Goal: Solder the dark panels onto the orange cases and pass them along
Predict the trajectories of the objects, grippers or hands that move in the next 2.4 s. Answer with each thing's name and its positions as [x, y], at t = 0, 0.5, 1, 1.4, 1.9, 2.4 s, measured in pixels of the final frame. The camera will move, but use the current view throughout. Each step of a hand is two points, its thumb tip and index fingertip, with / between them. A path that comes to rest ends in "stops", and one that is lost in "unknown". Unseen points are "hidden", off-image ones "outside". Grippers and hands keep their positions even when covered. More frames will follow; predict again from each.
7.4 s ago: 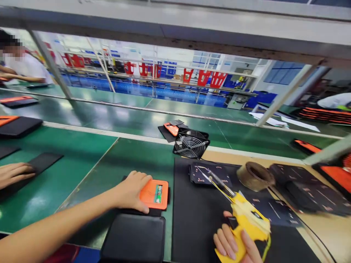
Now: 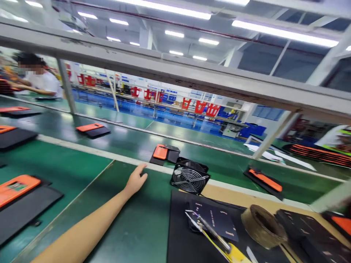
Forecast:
orange case with black flap: [15, 190] [70, 209] [124, 227] [144, 258] stops
dark panel: [214, 218] [214, 218] [214, 218] [214, 218] [214, 218] [210, 228]

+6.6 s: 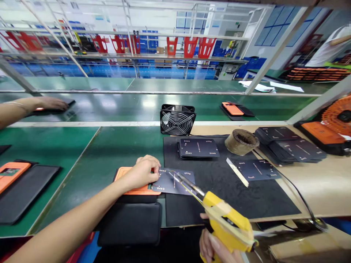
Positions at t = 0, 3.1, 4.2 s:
yellow soldering gun: [225, 219] [235, 184] [246, 191]
orange case with black flap: [137, 183] [151, 109] hidden
orange case with black flap: [10, 176] [120, 182] [122, 185]
dark panel: [174, 181] [160, 102] hidden
dark panel: [199, 148] [199, 148] [172, 179]
left hand: [156, 174]/[155, 178] [137, 196]/[139, 171] [152, 191]/[156, 172]
right hand: [219, 232]/[208, 214] [232, 194]/[219, 185] [244, 199]/[231, 190]

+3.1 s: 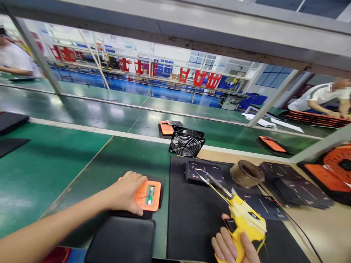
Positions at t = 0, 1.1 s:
yellow soldering gun: [244, 219] [256, 230]
dark panel: [206, 172] [178, 201]
left hand: [141, 214]/[145, 187] [157, 211]/[163, 191]
right hand: [241, 230]/[226, 216] [254, 239]/[240, 225]

